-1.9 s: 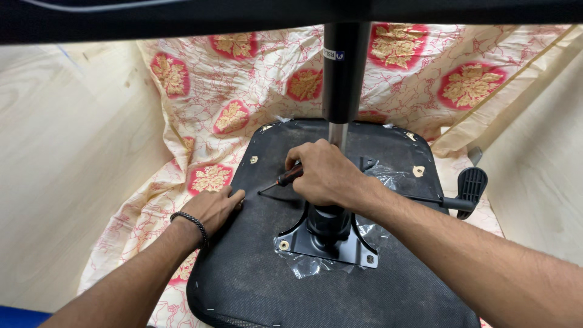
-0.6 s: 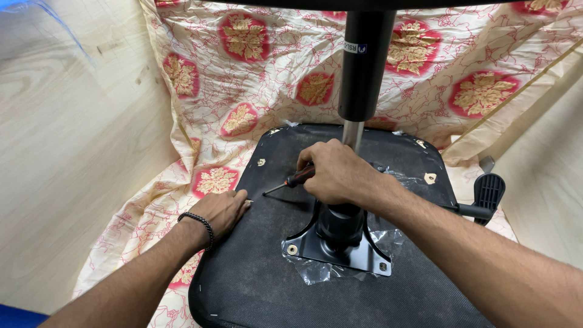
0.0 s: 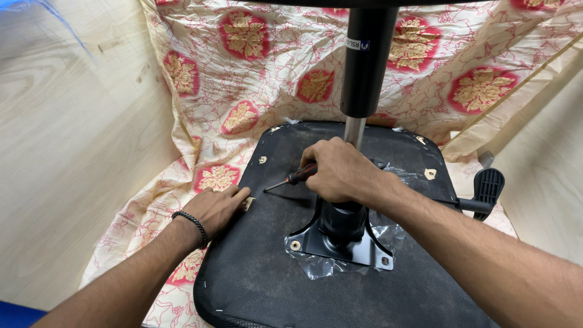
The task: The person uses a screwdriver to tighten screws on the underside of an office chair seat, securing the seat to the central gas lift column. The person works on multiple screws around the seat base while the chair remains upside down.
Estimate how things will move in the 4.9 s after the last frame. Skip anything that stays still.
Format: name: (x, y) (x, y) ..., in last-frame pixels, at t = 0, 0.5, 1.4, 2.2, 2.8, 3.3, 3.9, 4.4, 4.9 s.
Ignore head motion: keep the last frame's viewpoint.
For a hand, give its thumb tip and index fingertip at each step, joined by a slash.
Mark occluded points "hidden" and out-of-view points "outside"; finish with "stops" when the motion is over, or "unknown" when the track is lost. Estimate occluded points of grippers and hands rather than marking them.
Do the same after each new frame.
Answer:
left hand: (242, 208)/(241, 196) (251, 198)/(235, 207) (249, 203)/(237, 200) (246, 205)/(241, 199) (249, 197)/(236, 201) (244, 208)/(243, 203) (248, 205)/(241, 210) (246, 206)/(240, 201) (249, 204)/(241, 204)

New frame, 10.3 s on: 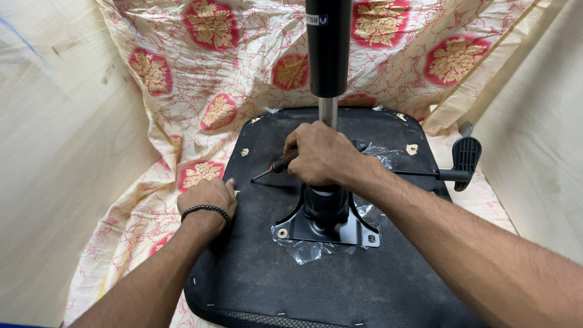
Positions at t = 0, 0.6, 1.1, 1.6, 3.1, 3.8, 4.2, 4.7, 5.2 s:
left hand: (232, 182)/(217, 197) (226, 192)/(219, 191) (234, 194)/(218, 197) (231, 195)/(217, 194) (233, 190)/(217, 188) (233, 191)/(222, 191) (230, 186)/(219, 198) (228, 196)/(214, 187) (231, 188)/(218, 194)

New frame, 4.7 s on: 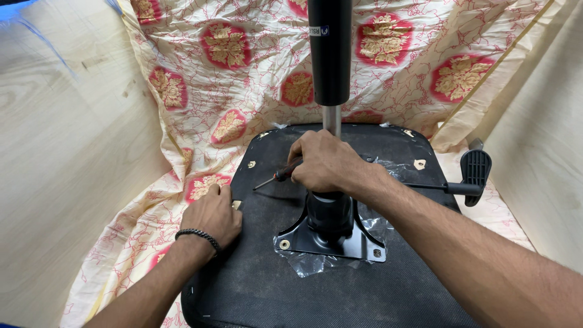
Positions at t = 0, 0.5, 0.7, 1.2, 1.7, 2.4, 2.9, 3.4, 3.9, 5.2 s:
screwdriver with dark red handle: (282, 174) (282, 174) (282, 174) (283, 174) (284, 176) (284, 160) stops
left hand: (234, 208)/(221, 199) (237, 201)/(224, 207) (238, 201)/(224, 213) (227, 189)/(223, 201) (227, 212)/(230, 203) (236, 210)/(224, 212) (241, 213)/(229, 215) (243, 211)/(235, 208) (243, 215)/(237, 211) (246, 206)/(235, 210)
right hand: (300, 179)/(294, 166) (301, 180)/(294, 164) (300, 179)/(293, 165) (301, 179)/(294, 167) (304, 181)/(296, 172) (298, 162)/(291, 156) stops

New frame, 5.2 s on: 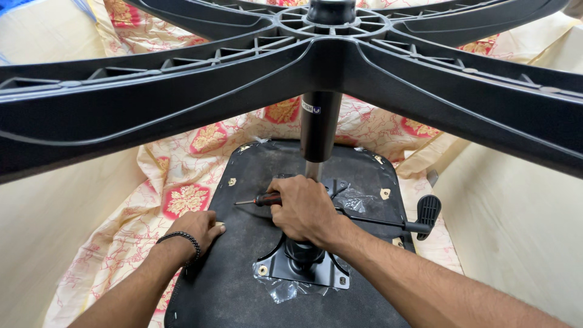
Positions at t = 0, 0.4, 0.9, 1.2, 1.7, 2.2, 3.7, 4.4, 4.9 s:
left hand: (223, 227)/(211, 228) (220, 225)/(212, 225) (216, 229)/(207, 226) (213, 227)/(206, 224) (218, 227)/(211, 222) (216, 229)/(207, 227) (201, 222)/(211, 229) (210, 231)/(209, 226) (213, 226)/(205, 230)

